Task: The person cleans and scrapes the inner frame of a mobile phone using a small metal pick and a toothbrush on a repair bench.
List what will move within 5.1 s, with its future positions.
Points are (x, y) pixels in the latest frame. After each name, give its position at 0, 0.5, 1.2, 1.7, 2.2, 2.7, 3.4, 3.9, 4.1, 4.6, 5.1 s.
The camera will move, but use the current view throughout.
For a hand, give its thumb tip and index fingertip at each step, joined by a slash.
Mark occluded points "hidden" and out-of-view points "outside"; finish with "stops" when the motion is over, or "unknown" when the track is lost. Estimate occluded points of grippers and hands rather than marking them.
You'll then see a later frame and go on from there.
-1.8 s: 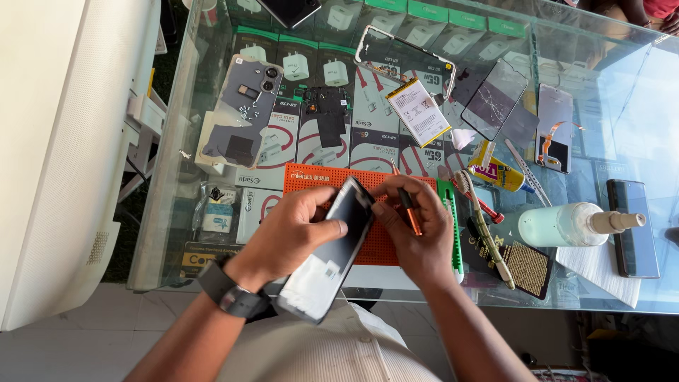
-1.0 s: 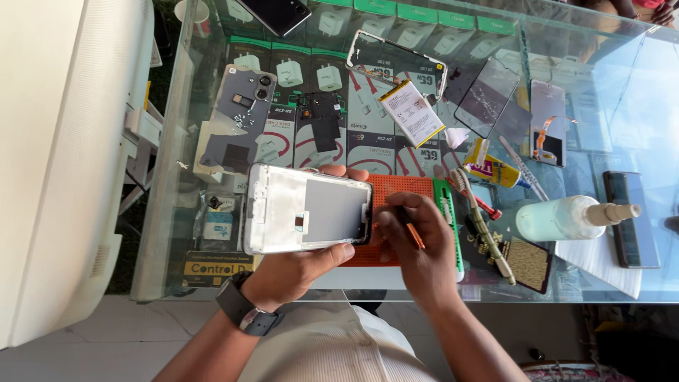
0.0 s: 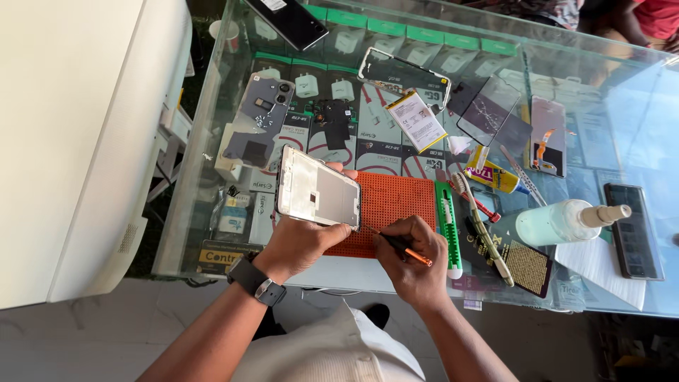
orange and black metal pick: (402, 247) (395, 249) (397, 249) (395, 243) (397, 242) (395, 243) (392, 237) (393, 238) (394, 241) (391, 231) (394, 233)
left hand: (348, 225)/(340, 171) (347, 222)/(342, 175) (347, 223)/(342, 174) (343, 225)/(342, 178) (343, 225)/(343, 181) (346, 223)/(344, 178) (342, 226)/(342, 178) (344, 225)/(340, 177) (342, 226)/(344, 186) stops
right hand: (378, 240)/(388, 236) (373, 240)/(382, 237) (372, 237)/(382, 236) (373, 234)/(382, 233) (372, 233)/(381, 231) (373, 233)/(379, 230) (371, 226)/(380, 229) (369, 225)/(380, 229) (371, 226)/(379, 231) (372, 222)/(380, 222) (371, 221)/(378, 221)

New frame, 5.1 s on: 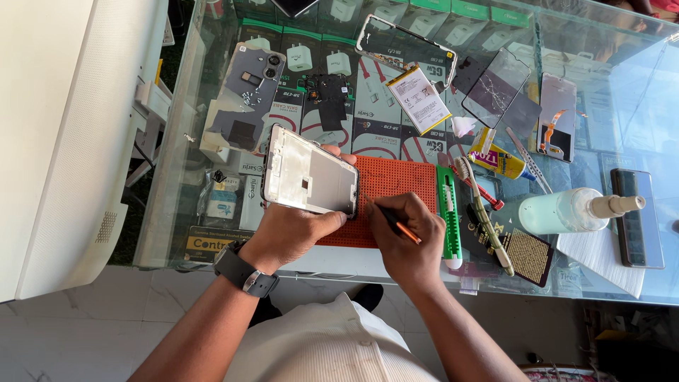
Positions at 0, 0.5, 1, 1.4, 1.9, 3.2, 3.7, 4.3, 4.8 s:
orange and black metal pick: (394, 221) (398, 222) (402, 216) (406, 202) (400, 209) (386, 192) (396, 198) (402, 206) (399, 203)
right hand: (371, 209)/(377, 209) (373, 209)/(380, 211) (387, 206)/(384, 199) (385, 200)/(389, 193) (376, 202)/(384, 200) (371, 191)/(375, 179) (375, 192)/(380, 189) (380, 198)/(380, 197) (379, 196)/(380, 195)

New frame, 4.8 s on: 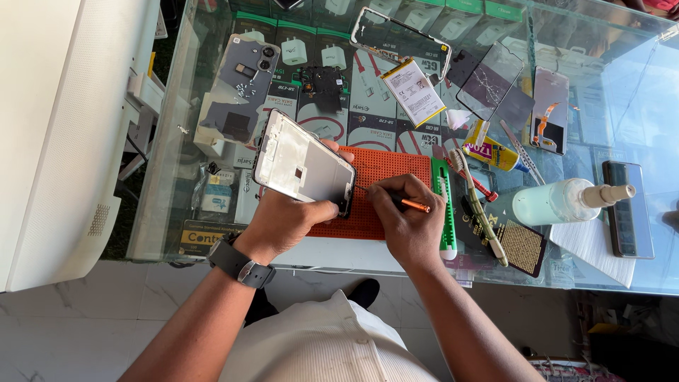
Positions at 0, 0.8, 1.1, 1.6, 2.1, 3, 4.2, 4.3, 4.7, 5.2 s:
silver phone inner frame: (304, 164) (304, 165) (303, 164) (304, 165) (304, 164) (304, 166) (322, 177) (324, 178) stops
orange and black metal pick: (395, 198) (397, 197) (397, 199) (400, 202) (397, 200) (405, 201) (410, 201) (404, 208) (405, 247) (403, 251)
left hand: (332, 207)/(336, 156) (331, 207)/(336, 156) (331, 206)/(337, 157) (331, 207)/(335, 156) (331, 207)/(337, 156) (321, 189)/(340, 178) (317, 155)/(312, 124) (319, 156)/(315, 123) (321, 158)/(316, 129) (323, 159)/(317, 130)
right hand: (374, 192)/(376, 191) (379, 186)/(376, 187) (378, 189)/(375, 192) (379, 190)/(375, 193) (378, 190)/(377, 192) (383, 195)/(388, 197) (394, 198)/(396, 193) (385, 209)/(390, 199) (383, 241)/(392, 238) (384, 247)/(389, 243)

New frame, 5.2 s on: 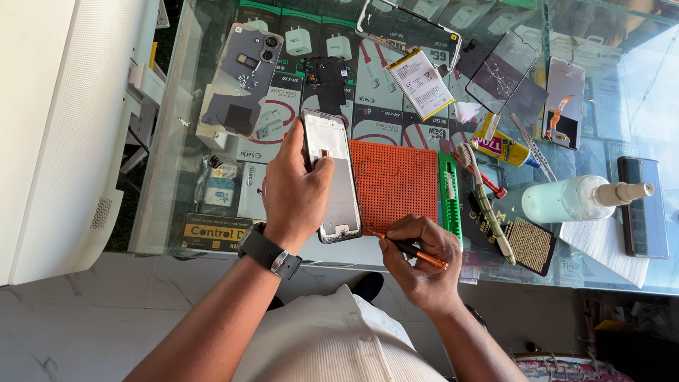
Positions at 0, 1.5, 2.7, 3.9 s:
orange and black metal pick: (407, 248) (407, 245) (400, 244) (400, 221)
right hand: (388, 244)/(393, 240) (388, 241)/(393, 237) (378, 229)/(384, 227) (380, 215)/(383, 212)

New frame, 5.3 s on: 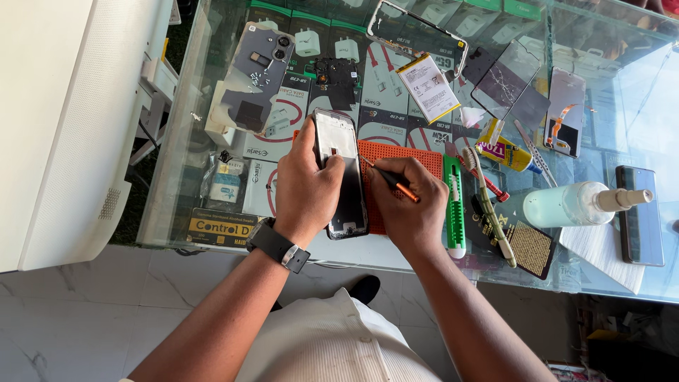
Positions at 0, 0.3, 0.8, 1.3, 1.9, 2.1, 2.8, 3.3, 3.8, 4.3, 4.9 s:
silver phone inner frame: (341, 174) (340, 174) (341, 174) (345, 182) stops
orange and black metal pick: (392, 180) (388, 171) (407, 162) (401, 159) (421, 151) (408, 153) (394, 160) (405, 157) (416, 156) (430, 137) (403, 163)
left hand: (333, 156)/(320, 120) (332, 155)/(324, 122) (334, 155)/(328, 120) (342, 163)/(338, 124) (341, 167)/(340, 126) (343, 166)/(342, 126) (344, 168)/(340, 130) (343, 168)/(339, 127) (344, 170)/(340, 128) (347, 173)/(347, 129) (348, 170)/(348, 130)
right hand: (373, 174)/(381, 168) (372, 167)/(379, 160) (383, 153)/(385, 139) (378, 155)/(384, 141) (393, 148)/(402, 133) (377, 153)/(392, 134) (377, 158)/(383, 144) (384, 156)/(390, 142) (394, 150)/(403, 138) (412, 132)/(417, 119) (385, 163)/(386, 149)

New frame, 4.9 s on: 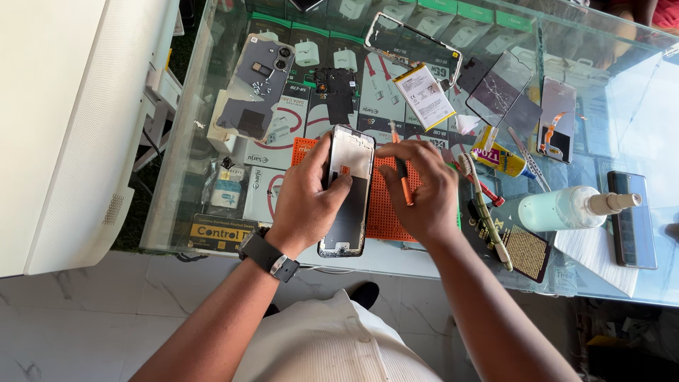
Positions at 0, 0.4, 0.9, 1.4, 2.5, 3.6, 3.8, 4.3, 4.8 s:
orange and black metal pick: (402, 168) (378, 168) (405, 149) (381, 171) (393, 153) (390, 144) (392, 145) (402, 133) (415, 116)
right hand: (384, 167)/(385, 154) (364, 177)/(367, 154) (393, 146)/(397, 139) (374, 175)/(371, 162) (385, 147)/(386, 142) (375, 156)/(379, 144) (374, 156)/(378, 143) (380, 143)/(385, 134) (391, 124)/(396, 113)

